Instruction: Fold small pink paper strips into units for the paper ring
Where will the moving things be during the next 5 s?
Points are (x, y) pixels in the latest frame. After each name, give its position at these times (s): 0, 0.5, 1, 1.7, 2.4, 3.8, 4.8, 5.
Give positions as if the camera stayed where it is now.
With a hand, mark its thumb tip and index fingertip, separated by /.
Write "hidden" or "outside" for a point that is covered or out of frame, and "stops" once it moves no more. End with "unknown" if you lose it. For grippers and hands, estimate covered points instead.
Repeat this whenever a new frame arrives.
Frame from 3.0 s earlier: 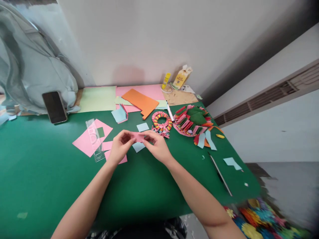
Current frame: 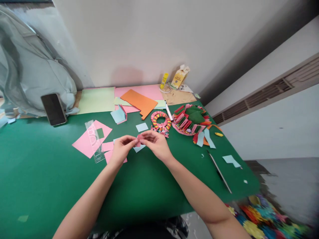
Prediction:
right hand: (139, 140)/(141, 136) (140, 139)/(143, 136) (141, 140)/(146, 138) (141, 140)/(146, 137) (141, 140)/(144, 138) (140, 141)/(141, 135) (143, 139)/(140, 142) (143, 139)/(139, 142)

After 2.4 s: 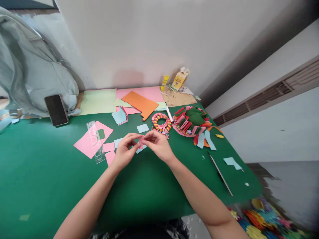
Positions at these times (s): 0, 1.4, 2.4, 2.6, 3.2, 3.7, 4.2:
left hand: (141, 143)/(143, 137) (142, 141)/(139, 141) (140, 141)/(137, 140) stops
right hand: (141, 141)/(145, 139) (141, 142)/(142, 136) (143, 140)/(141, 143) stops

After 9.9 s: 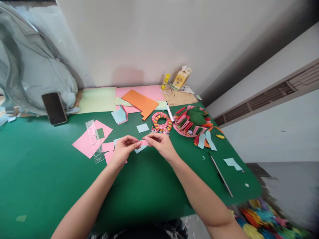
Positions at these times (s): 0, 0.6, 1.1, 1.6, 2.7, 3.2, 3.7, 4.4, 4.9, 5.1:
small pink paper strip: (144, 143) (142, 143) (142, 143) (141, 143) (142, 142) (140, 141) stops
left hand: (143, 143)/(138, 142) (145, 144)/(138, 143) (144, 144)/(139, 142) (143, 144)/(137, 143) (142, 142)/(138, 140) (140, 140)/(136, 138) (140, 140)/(136, 139) (137, 139)/(133, 138) (138, 140)/(133, 137) (140, 140)/(134, 137)
right hand: (145, 138)/(143, 140) (143, 142)/(143, 144) (143, 141)/(143, 143) (142, 141)/(141, 144) (143, 140)/(144, 140) (141, 141)/(141, 140) (143, 140)/(140, 141) (143, 142)/(136, 143) (141, 141)/(140, 143) (141, 141)/(141, 144)

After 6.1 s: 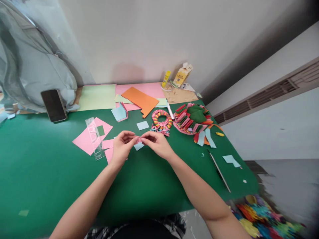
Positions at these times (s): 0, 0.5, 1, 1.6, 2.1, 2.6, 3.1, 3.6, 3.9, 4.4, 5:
left hand: (140, 137)/(134, 135) (140, 138)/(135, 136) (141, 138)/(141, 137) (142, 138)/(140, 137) (142, 138)/(138, 136) (139, 138)/(134, 134) (139, 137)/(133, 134) (138, 137)/(133, 134) (139, 137)/(132, 132) (140, 138)/(134, 133) (139, 138)/(132, 131)

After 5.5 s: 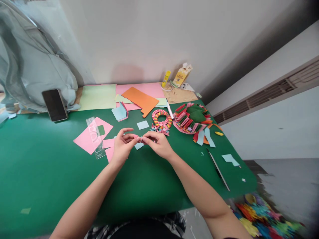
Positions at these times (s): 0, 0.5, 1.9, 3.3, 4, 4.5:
left hand: (141, 137)/(133, 130) (140, 136)/(139, 135) (137, 135)/(132, 133) (140, 137)/(134, 133) stops

